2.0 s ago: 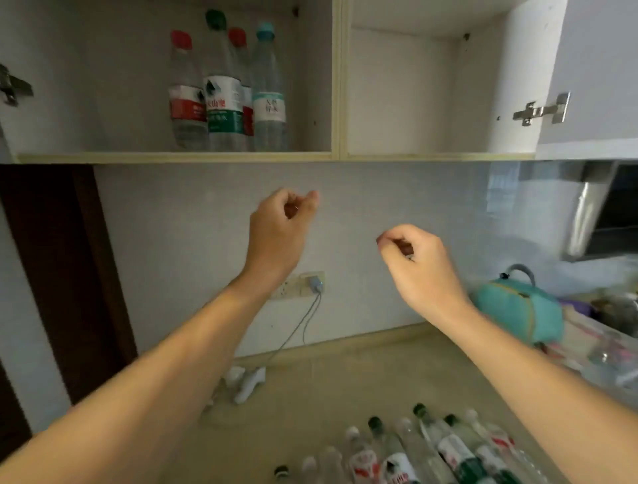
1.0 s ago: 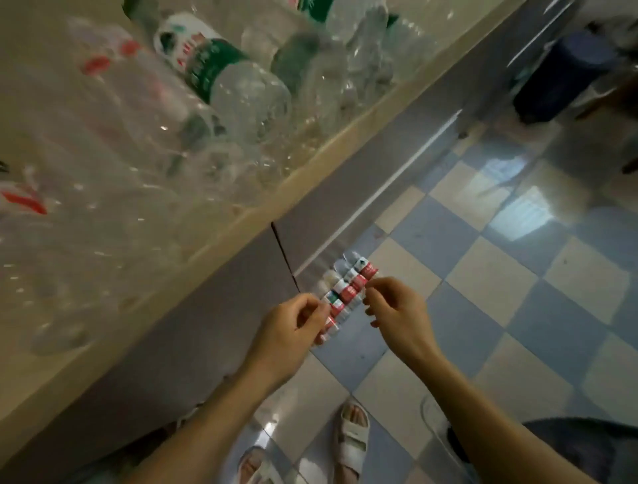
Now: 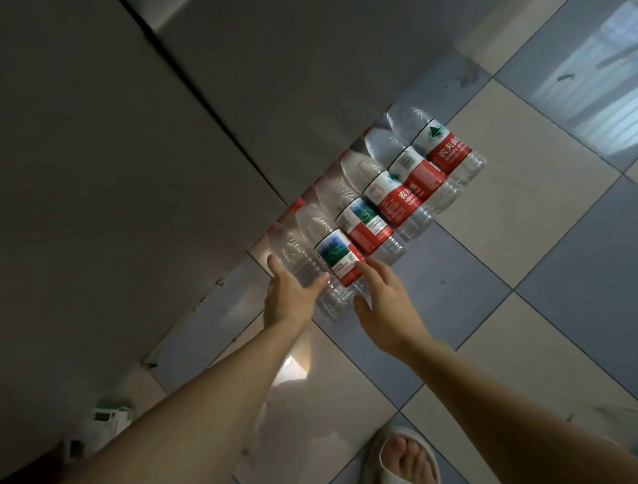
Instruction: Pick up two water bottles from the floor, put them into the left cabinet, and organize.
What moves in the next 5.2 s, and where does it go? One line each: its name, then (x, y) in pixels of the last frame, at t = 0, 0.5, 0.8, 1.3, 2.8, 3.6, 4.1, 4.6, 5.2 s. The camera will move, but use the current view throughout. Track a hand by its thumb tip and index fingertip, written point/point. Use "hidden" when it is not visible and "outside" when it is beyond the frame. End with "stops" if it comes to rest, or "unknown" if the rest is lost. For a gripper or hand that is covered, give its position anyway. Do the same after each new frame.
red-capped clear bottle without label: (302, 267) (295, 286) (300, 286) (293, 293) hidden hidden hidden hidden hidden
red-capped water bottle with landscape label: (336, 252) (321, 259) (323, 259) (346, 286) hidden hidden hidden hidden hidden
left hand: (326, 274)/(277, 251) (313, 299)/(278, 256) (318, 280)/(289, 260) (315, 315)/(288, 278) unknown
right hand: (352, 294)/(355, 256) (335, 279)/(342, 267) (313, 270)/(338, 247) (330, 318)/(353, 265) unknown

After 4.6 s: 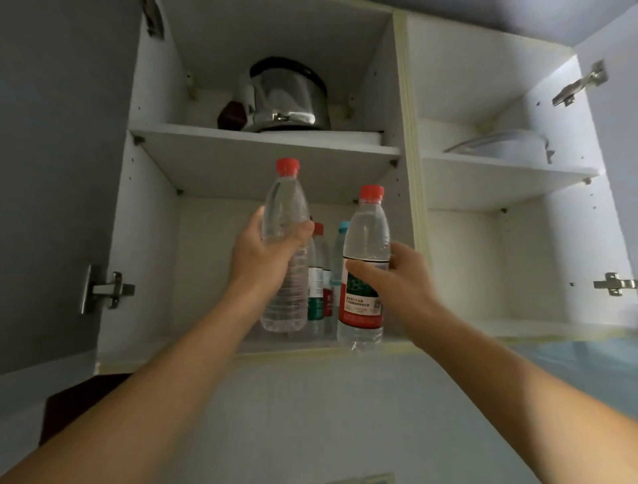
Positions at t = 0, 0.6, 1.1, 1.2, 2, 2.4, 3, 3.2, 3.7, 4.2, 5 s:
red-capped clear bottle without label: (286, 247) (287, 279) (318, 279) (318, 279) (317, 272) (317, 272) (317, 272) (317, 272) (317, 272) (310, 278) (226, 283)
red-capped water bottle with landscape label: (365, 269) (356, 279) (359, 277) (362, 277) (371, 276) stops
green-capped water bottle with green and white label: (257, 258) (257, 258) (257, 258) (257, 258) (257, 258) (257, 258) (257, 258) (253, 282) (239, 281) (203, 282) (184, 280)
red-capped water bottle with red and white label: (267, 279) (267, 279) (267, 279) (267, 279) (268, 285) (285, 285) (292, 284) stops
left hand: (311, 217)/(291, 208) (308, 301)/(289, 268) (331, 300)/(317, 277) (330, 300)/(317, 278) (276, 279)/(249, 256) (272, 320)/(279, 281) (249, 285)/(232, 263) (260, 285)/(255, 268) (242, 282)/(232, 264) (210, 280)/(193, 260) (191, 293)/(178, 246)
right hand: (348, 262)/(360, 250) (340, 303)/(360, 262) (348, 302)/(378, 263) (350, 303)/(383, 265) (293, 299)/(295, 248) (266, 293)/(260, 268) (290, 324)/(288, 307) (287, 320)/(285, 296) (304, 297)/(313, 246) (293, 288)/(320, 238) (218, 299)/(235, 253)

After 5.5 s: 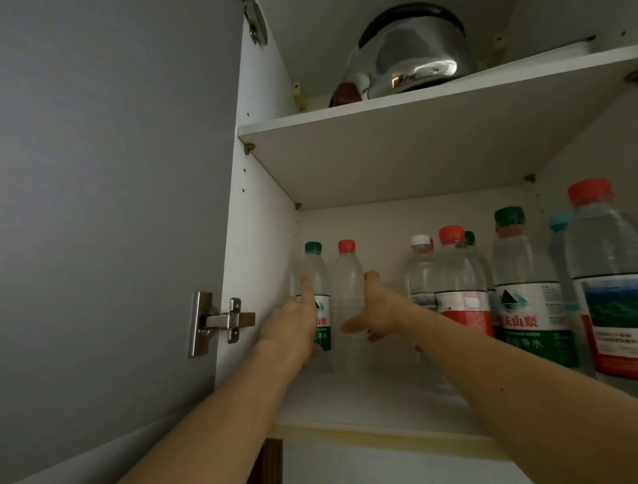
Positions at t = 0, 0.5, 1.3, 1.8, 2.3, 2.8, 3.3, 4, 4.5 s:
white-capped clear bottle: (421, 289) (421, 289) (421, 289) (421, 289) (421, 289) (424, 306) (372, 306) (374, 308) (380, 312)
red-capped water bottle with red and white label: (462, 307) (462, 307) (462, 307) (462, 307) (462, 307) (462, 307) (459, 308) (447, 309) (451, 310)
left hand: (312, 344)/(305, 271) (304, 334)/(307, 272) (315, 338)/(314, 272) (322, 325)/(319, 285) (436, 298)/(404, 265) (444, 307)/(419, 273) (382, 321)/(359, 298) (388, 321)/(351, 294) (384, 320)/(353, 323)
right hand: (345, 328)/(363, 278) (343, 339)/(342, 263) (348, 336)/(341, 273) (376, 294)/(356, 248) (462, 316)/(448, 252) (437, 349)/(439, 270) (434, 336)/(465, 251) (427, 345)/(448, 309) (429, 340)/(447, 310)

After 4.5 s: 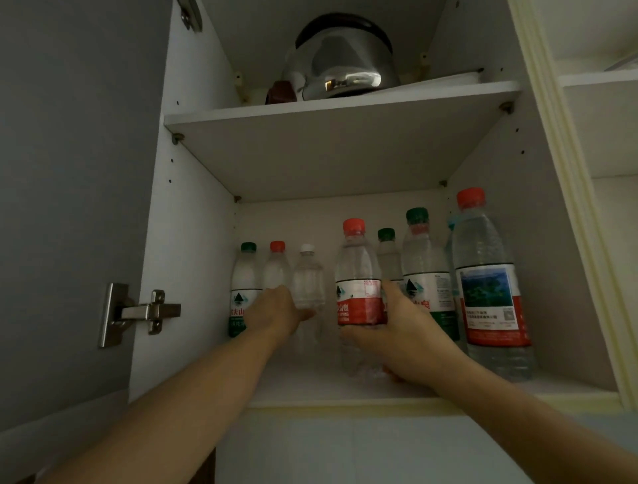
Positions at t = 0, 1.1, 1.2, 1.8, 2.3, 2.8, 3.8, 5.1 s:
red-capped water bottle with red and white label: (359, 297) (282, 303) stops
red-capped water bottle with landscape label: (352, 245) (352, 245) (352, 295) (334, 295) stops
green-capped water bottle with green and white label: (390, 269) (390, 269) (390, 269) (390, 269) (390, 269) (390, 269) (379, 290) (370, 292)
left hand: (314, 310)/(285, 313) (301, 287)/(269, 271) (299, 287)/(268, 272) (301, 286)/(270, 275) (301, 286)/(270, 275) (300, 286)/(269, 276) (299, 285)/(265, 270) (299, 285)/(268, 276)
right hand: (341, 324)/(359, 298) (332, 276)/(340, 233) (328, 288)/(340, 245) (314, 272)/(323, 246) (348, 309)/(322, 252) (353, 309)/(327, 252) (351, 289)/(362, 231) (346, 255)/(391, 259)

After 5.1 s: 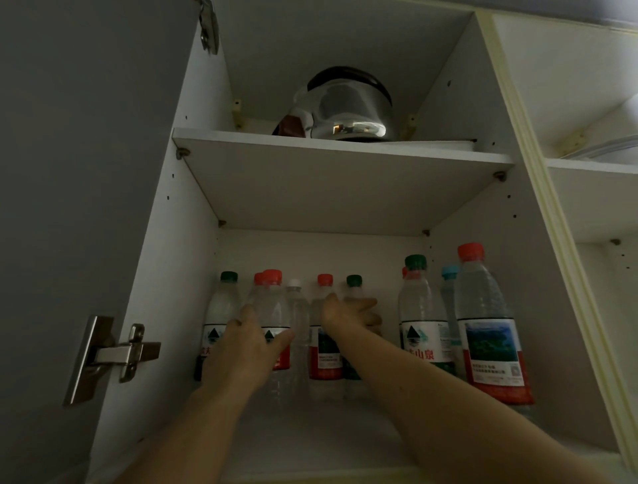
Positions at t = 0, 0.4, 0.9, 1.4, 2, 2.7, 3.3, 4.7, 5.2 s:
green-capped water bottle with green and white label: (424, 327) (424, 327) (424, 327) (432, 337) (376, 336) (269, 338) (262, 340) stops
blue-capped pale blue water bottle: (451, 317) (451, 317) (451, 317) (451, 317) (451, 317) (451, 317) (461, 329) (424, 333) (419, 338)
red-capped water bottle with landscape label: (488, 331) (488, 331) (488, 331) (487, 334) (442, 337) (319, 337) (312, 335) stops
red-capped water bottle with red and white label: (271, 339) (250, 340) (230, 341) stops
green-capped water bottle with green and white label: (356, 334) (357, 332) (379, 324) stops
red-capped water bottle with landscape label: (405, 279) (405, 279) (405, 279) (405, 279) (405, 279) (405, 279) (402, 331) (378, 333) hidden
left hand: (293, 325)/(255, 312) (269, 328)/(230, 308) (328, 314)/(283, 266) (464, 354)/(412, 280) (400, 380)/(365, 330) (300, 378)/(253, 323) (441, 328)/(421, 296) (395, 359)/(396, 292) unknown
right hand: (335, 294)/(378, 301) (325, 298)/(366, 295) (450, 353)/(456, 284) (482, 373)/(520, 310) (440, 377)/(457, 326) (308, 386)/(331, 332) (463, 371)/(475, 319) (434, 361)/(415, 295) (422, 359)/(408, 301)

